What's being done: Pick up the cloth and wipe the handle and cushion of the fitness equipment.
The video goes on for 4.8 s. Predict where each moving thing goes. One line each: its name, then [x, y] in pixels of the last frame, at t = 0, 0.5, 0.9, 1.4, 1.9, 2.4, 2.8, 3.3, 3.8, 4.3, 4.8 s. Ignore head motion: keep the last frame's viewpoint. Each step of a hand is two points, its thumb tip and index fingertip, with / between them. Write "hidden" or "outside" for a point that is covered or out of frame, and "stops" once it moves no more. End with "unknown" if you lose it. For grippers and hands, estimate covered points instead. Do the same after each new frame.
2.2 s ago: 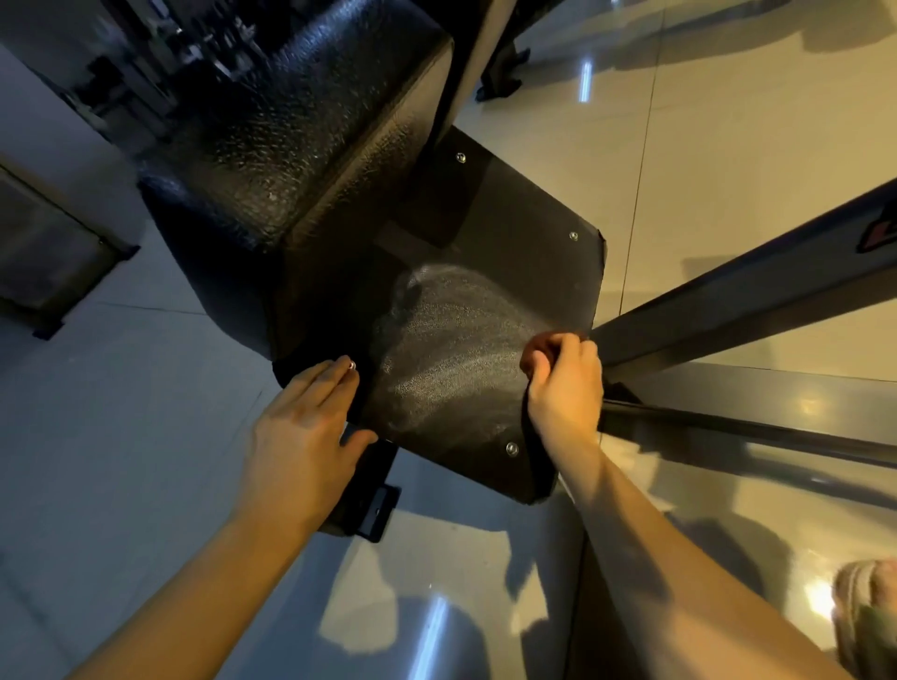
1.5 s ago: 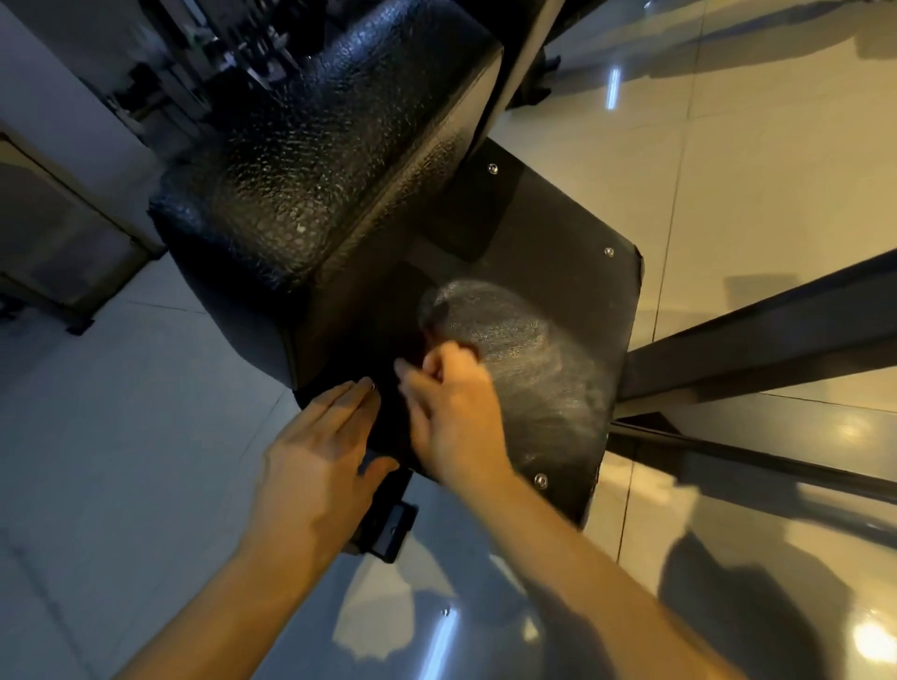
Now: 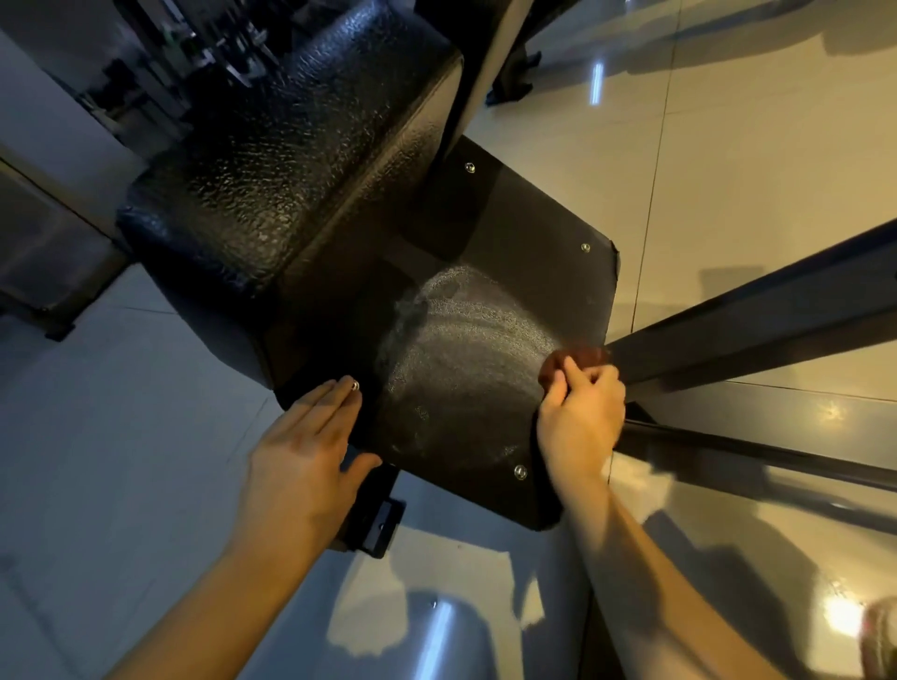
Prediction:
reddish-brown cloth: [570, 366] [526, 345] [426, 346] [465, 377] [517, 393] [484, 419] [557, 401] [570, 387] [559, 405] [574, 379] [535, 332]
right hand: [560, 377]/[565, 367] [510, 366]/[511, 351] [380, 386]/[388, 362] [441, 405]/[446, 383] [498, 422]/[502, 402] [462, 456]/[464, 428] [543, 417]/[551, 400] [561, 398]/[568, 385] [548, 411]/[556, 397] [565, 385]/[570, 374] [527, 338]/[527, 325]

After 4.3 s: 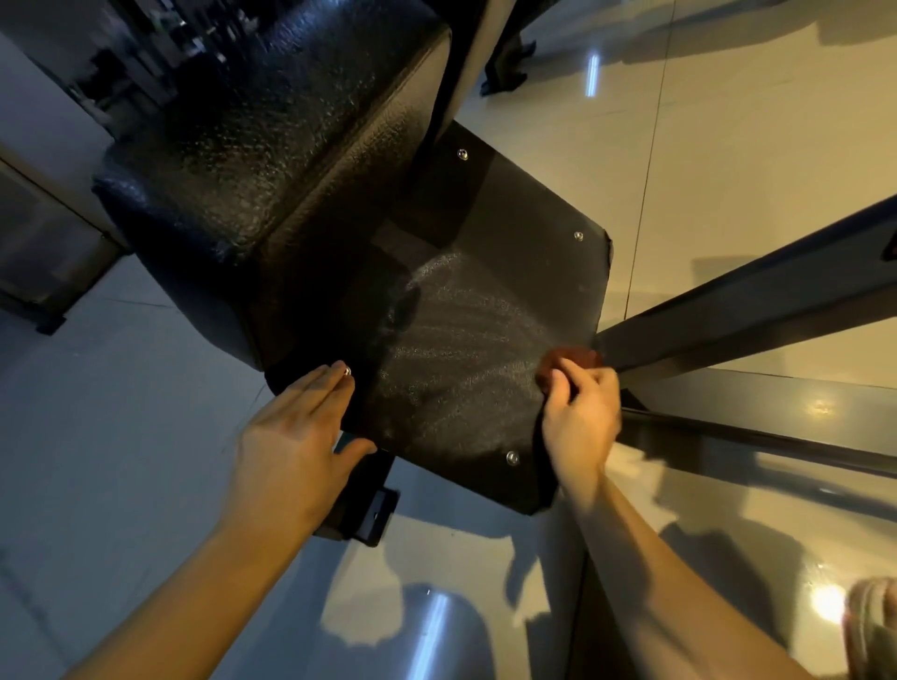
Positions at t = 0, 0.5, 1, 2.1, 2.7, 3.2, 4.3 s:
reddish-brown cloth: [566, 366] [528, 319] [466, 295] [479, 275] [524, 294] [493, 305] [551, 378]
right hand: [558, 372]/[562, 361] [520, 326]/[520, 313] [465, 309]/[464, 295] [469, 287]/[470, 272] [511, 300]/[513, 287] [485, 322]/[486, 302] [541, 399]/[545, 378]

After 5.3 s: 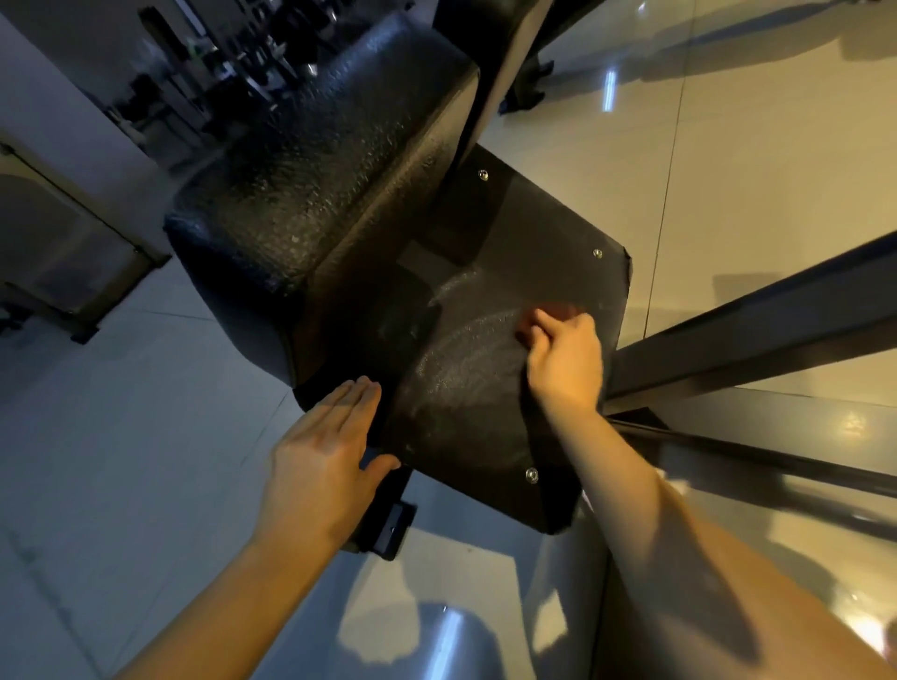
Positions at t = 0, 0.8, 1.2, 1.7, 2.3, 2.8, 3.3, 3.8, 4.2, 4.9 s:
reddish-brown cloth: [548, 321] [428, 347] [489, 397] [477, 413] [443, 413] [482, 414] [477, 425] [465, 433] [565, 408] [433, 394]
right hand: [539, 325]/[542, 309] [401, 377]/[393, 356] [463, 414]/[462, 392] [455, 428]/[456, 407] [423, 448]/[422, 415] [446, 436]/[458, 402] [470, 397]/[459, 393] [461, 395]/[483, 379] [546, 426]/[551, 407] [423, 429]/[418, 389]

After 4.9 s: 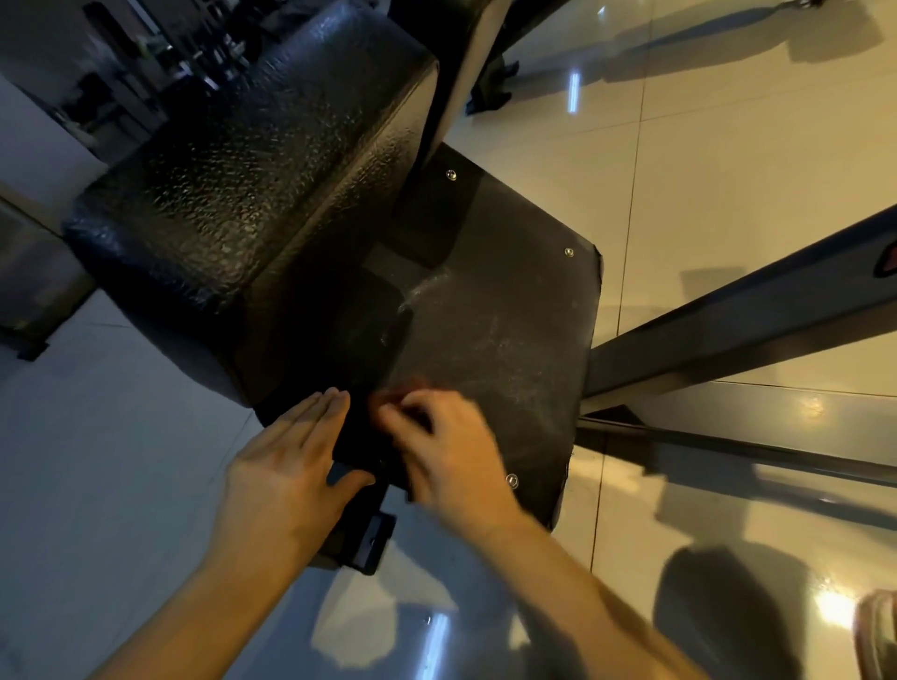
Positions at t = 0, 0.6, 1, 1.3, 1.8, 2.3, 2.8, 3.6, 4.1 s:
reddish-brown cloth: [406, 404] [483, 330] [423, 302] [454, 273] [404, 286] [438, 320] [394, 342] [406, 395] [421, 315]
right hand: [398, 441]/[391, 399] [462, 362]/[460, 332] [407, 350]/[398, 318] [434, 304]/[434, 271] [384, 336]/[381, 295] [406, 356]/[415, 318] [377, 401]/[371, 353] [397, 456]/[382, 401] [420, 356]/[419, 317]

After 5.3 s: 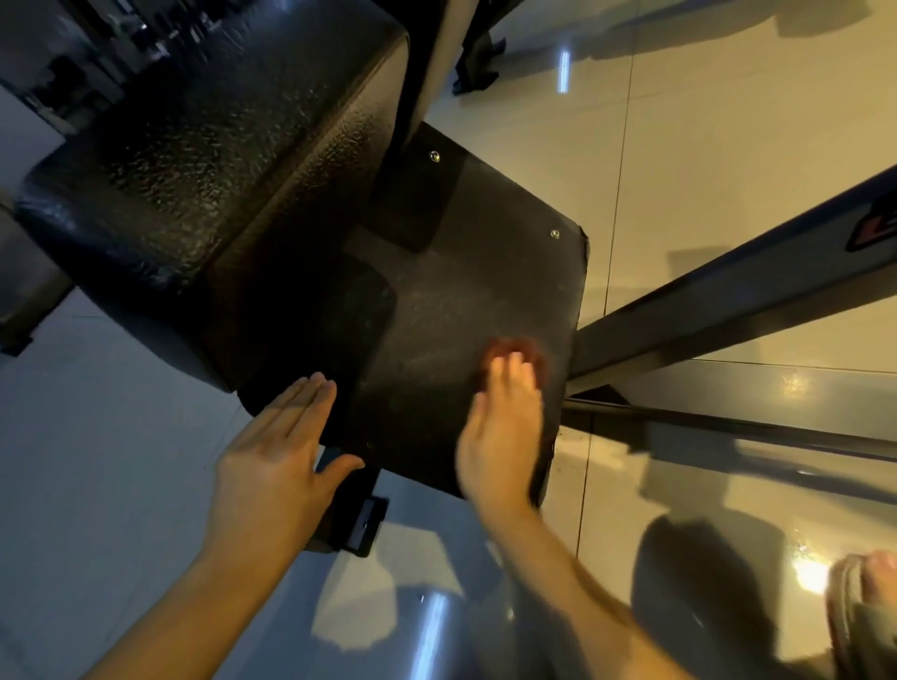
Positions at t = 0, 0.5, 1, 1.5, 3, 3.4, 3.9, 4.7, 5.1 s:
reddish-brown cloth: [512, 362] [432, 394] [474, 390] [420, 342] [417, 288] [387, 341] [436, 278] [390, 363] [397, 360]
left hand: [350, 470]/[324, 392] [350, 470]/[323, 392] [353, 471]/[325, 394] [355, 467]/[326, 388] [352, 476]/[329, 398] [342, 476]/[317, 404] [338, 475]/[318, 415] [337, 466]/[312, 422] [329, 464]/[305, 418]
right hand: [486, 394]/[500, 358] [419, 453]/[415, 403] [456, 431]/[462, 392] [413, 373]/[409, 341] [419, 322]/[407, 294] [398, 394]/[374, 357] [434, 312]/[431, 281] [422, 414]/[386, 374] [422, 408]/[397, 372]

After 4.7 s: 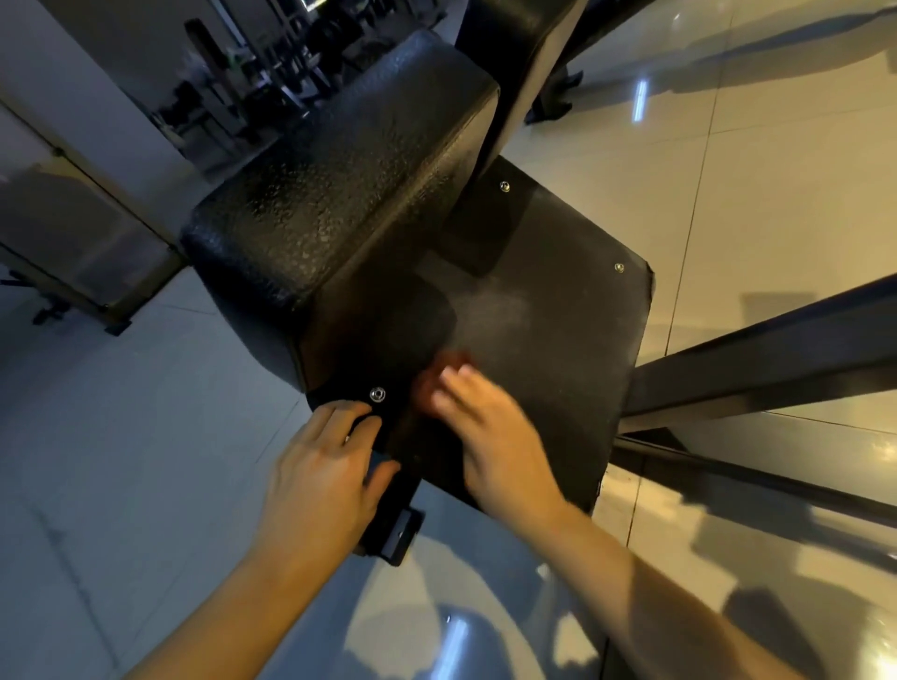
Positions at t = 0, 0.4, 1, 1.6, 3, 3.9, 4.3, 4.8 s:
reddish-brown cloth: [442, 381] [449, 379] [505, 400] [530, 451] [423, 467] [479, 419] [450, 455] [445, 467]
left hand: [382, 474]/[364, 429] [375, 471]/[358, 424] [371, 474]/[357, 423] [377, 474]/[361, 428] [373, 513]/[365, 420] [377, 513]/[367, 424] [373, 507]/[363, 424] [376, 516]/[361, 425]
right hand: [468, 435]/[437, 392] [468, 429]/[447, 391] [511, 454]/[507, 405] [527, 511]/[522, 462] [434, 514]/[414, 473] [486, 432]/[486, 399] [446, 513]/[431, 476] [443, 537]/[422, 483]

